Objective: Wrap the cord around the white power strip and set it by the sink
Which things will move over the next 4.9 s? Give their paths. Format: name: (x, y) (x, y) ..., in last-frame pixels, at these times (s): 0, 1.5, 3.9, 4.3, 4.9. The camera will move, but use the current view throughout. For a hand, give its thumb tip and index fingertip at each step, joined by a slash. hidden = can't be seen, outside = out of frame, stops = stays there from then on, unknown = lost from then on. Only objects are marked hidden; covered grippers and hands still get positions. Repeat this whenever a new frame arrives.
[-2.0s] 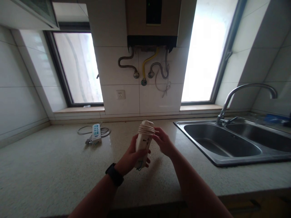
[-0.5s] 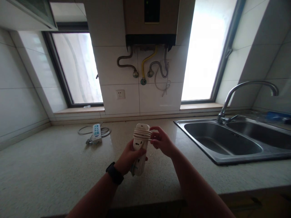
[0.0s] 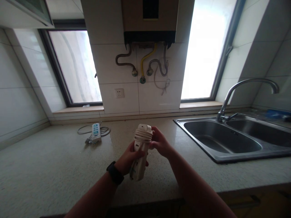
white power strip with white cord: (141, 150) (139, 140) (140, 140) (136, 139) (137, 141)
left hand: (145, 153)/(145, 143) (141, 149)/(140, 137) (144, 148)/(138, 131) (140, 140)/(133, 128) (141, 144)/(134, 125)
right hand: (150, 145)/(147, 131) (150, 138)/(159, 142) unknown

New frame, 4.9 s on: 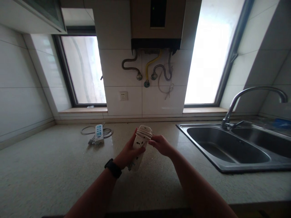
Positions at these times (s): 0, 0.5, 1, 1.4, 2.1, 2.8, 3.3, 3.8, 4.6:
white power strip with white cord: (140, 145) (142, 145) (144, 148) (149, 138) (140, 136) (134, 138) (135, 158) (143, 178) (151, 183)
left hand: (144, 149)/(137, 129) (146, 150)/(139, 129) (147, 155)/(147, 136) (149, 148)/(142, 128) (140, 141)/(135, 128) (139, 139)/(135, 132) (130, 152)/(144, 159) unknown
right hand: (148, 142)/(152, 146) (151, 141)/(145, 137) (151, 146)/(145, 141) (145, 141)/(148, 132) unknown

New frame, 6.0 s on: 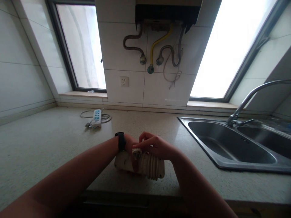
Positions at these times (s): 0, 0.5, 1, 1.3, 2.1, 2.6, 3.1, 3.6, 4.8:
white power strip with white cord: (139, 164) (138, 163) (137, 163) (138, 163) (137, 136) (137, 132) (136, 130) (138, 132) (134, 128)
right hand: (142, 149)/(134, 148) (141, 145)/(134, 143) (140, 146)/(133, 145) (140, 148)/(135, 152) (146, 136)/(143, 134) (142, 136)/(144, 131) (142, 134)/(143, 128) (146, 130)/(147, 129) (139, 134)/(142, 120)

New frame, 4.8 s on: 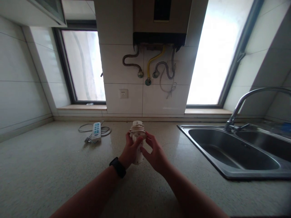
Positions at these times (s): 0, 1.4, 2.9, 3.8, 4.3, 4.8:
white power strip with white cord: (137, 141) (142, 141) (143, 142) (141, 145) (143, 148) (144, 146)
left hand: (141, 137)/(135, 132) (143, 139)/(137, 129) (146, 141)/(140, 129) (139, 136)/(137, 133) (145, 139)/(141, 133) (148, 145)/(142, 134)
right hand: (142, 148)/(145, 133) (142, 149)/(151, 132) (149, 141)/(156, 141) (145, 143)/(150, 140) (150, 137)/(151, 138) (153, 135)/(155, 138)

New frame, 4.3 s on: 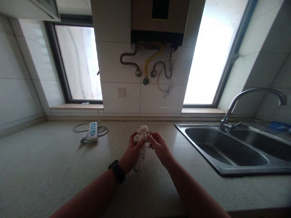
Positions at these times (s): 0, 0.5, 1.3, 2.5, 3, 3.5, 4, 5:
white power strip with white cord: (140, 147) (142, 146) (142, 144) (145, 149) (144, 148) (138, 147) (140, 154) (144, 138)
left hand: (143, 139)/(139, 133) (146, 144)/(140, 133) (145, 143)/(139, 131) (148, 147)/(142, 133) (144, 144)/(144, 134) (139, 140)/(148, 141) (142, 142)/(154, 151) (134, 134)/(137, 139)
right hand: (148, 136)/(149, 138) (151, 134)/(153, 137) (157, 132)/(157, 136) (154, 133)/(153, 137) (158, 130)/(156, 133) (155, 139)/(161, 126) (153, 153)/(151, 136) (155, 135)/(155, 141)

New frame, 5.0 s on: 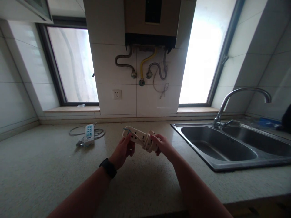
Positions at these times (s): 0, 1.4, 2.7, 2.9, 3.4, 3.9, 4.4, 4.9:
white power strip with white cord: (140, 139) (174, 133) (176, 133) stops
power strip with blue sockets and grey cord: (89, 133) (89, 133) (89, 133) (89, 133) (89, 133) (90, 131) (94, 130) (133, 133)
left hand: (130, 135)/(134, 140) (140, 152)/(142, 149) (140, 155)/(142, 158) (139, 152)/(141, 156) (141, 152)/(140, 154) (100, 135)/(87, 127) (98, 137)/(89, 137) (126, 147)/(127, 134)
right hand: (151, 135)/(152, 141) (175, 139)/(181, 133) (141, 159)/(139, 157) (141, 157)/(140, 156) (142, 152)/(136, 149) (142, 151)/(136, 147) (141, 151)/(136, 149) (148, 138)/(145, 129)

